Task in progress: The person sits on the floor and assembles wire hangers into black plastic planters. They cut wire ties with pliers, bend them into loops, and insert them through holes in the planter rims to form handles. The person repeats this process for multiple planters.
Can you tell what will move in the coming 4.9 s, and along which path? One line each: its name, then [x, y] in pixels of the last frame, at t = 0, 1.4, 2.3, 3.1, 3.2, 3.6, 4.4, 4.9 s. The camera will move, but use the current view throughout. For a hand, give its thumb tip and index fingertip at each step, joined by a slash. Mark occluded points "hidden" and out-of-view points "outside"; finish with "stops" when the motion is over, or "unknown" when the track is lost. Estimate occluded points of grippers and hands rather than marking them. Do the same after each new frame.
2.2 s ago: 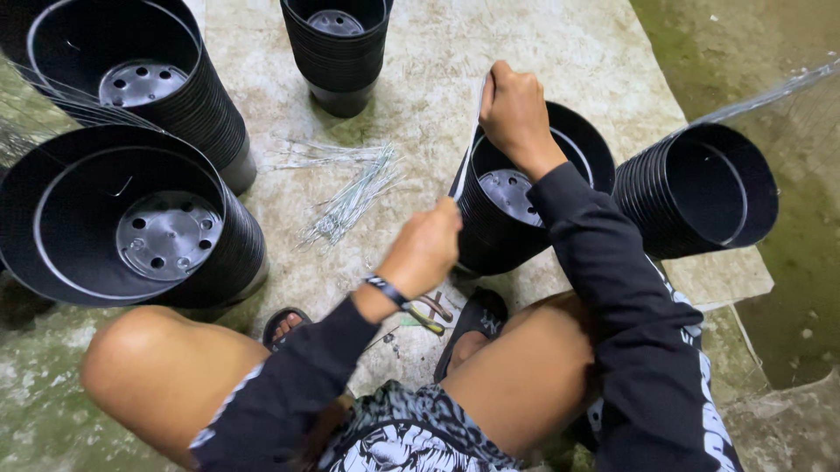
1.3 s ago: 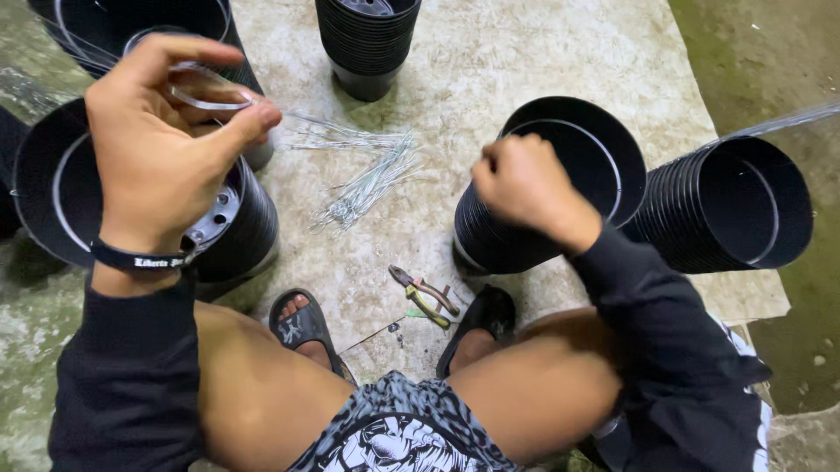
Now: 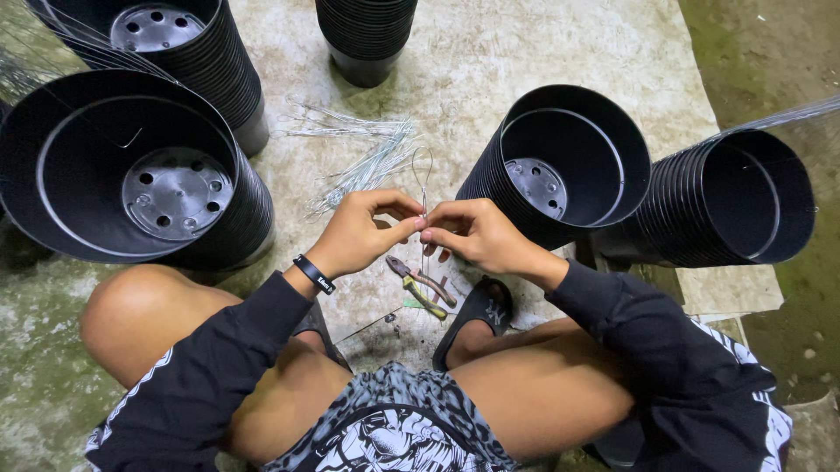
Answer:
thin silver wire tie: [424, 199] [424, 201] [437, 217] [433, 212] [433, 212] [438, 207] [421, 199] [423, 197]
left hand: [419, 224]/[420, 214] [424, 214]/[422, 210] [435, 230]/[438, 231] [437, 224]/[425, 228] [436, 223]/[426, 228] [435, 226]/[436, 219] [420, 211]/[423, 208] [420, 212]/[426, 201]
right hand: [426, 236]/[421, 235] [429, 233]/[432, 238] [445, 212]/[439, 213] [431, 212]/[446, 216] [430, 208]/[448, 218] [442, 203]/[439, 209] [432, 226]/[430, 227] [434, 221]/[432, 223]

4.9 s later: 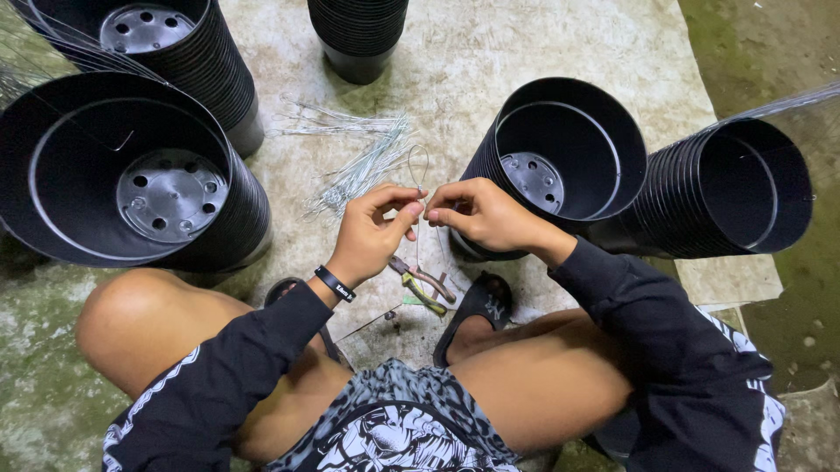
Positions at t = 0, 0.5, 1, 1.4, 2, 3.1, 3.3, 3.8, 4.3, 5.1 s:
thin silver wire tie: [420, 194] [420, 191] [431, 197] [437, 209] [434, 208] [436, 214] [436, 215] [441, 225] [432, 208] [423, 197]
left hand: [418, 209]/[423, 198] [415, 207]/[420, 194] [421, 213]/[423, 203] [422, 220]/[427, 210] [436, 236]/[427, 210] [430, 224]/[431, 213] [430, 223]/[430, 217] [436, 232]/[436, 232] [426, 212]/[426, 211] [418, 199]/[417, 200]
right hand: [431, 217]/[429, 219] [429, 217]/[426, 214] [436, 202]/[427, 194] [436, 199]/[439, 203] [436, 194]/[438, 204] [442, 209]/[446, 217] [438, 211]/[443, 219] [448, 229]/[453, 230] [437, 223]/[439, 214] [439, 223]/[442, 217]

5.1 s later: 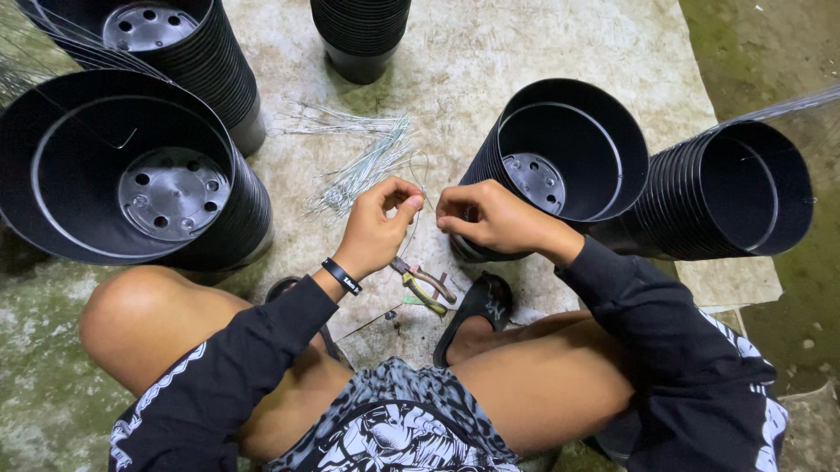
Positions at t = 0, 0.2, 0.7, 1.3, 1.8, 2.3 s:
thin silver wire tie: [424, 197] [435, 202] [425, 204] [417, 197] [410, 191] [389, 167]
left hand: [420, 199]/[418, 199] [428, 212]/[426, 211] [419, 199]/[416, 199] [421, 198]/[418, 200] [419, 190]/[414, 190] [390, 162]/[385, 163]
right hand: [440, 223]/[443, 217] [437, 207]/[435, 201] [427, 214]/[421, 205] [420, 220]/[397, 226] [416, 228]/[393, 241] [422, 214]/[393, 230]

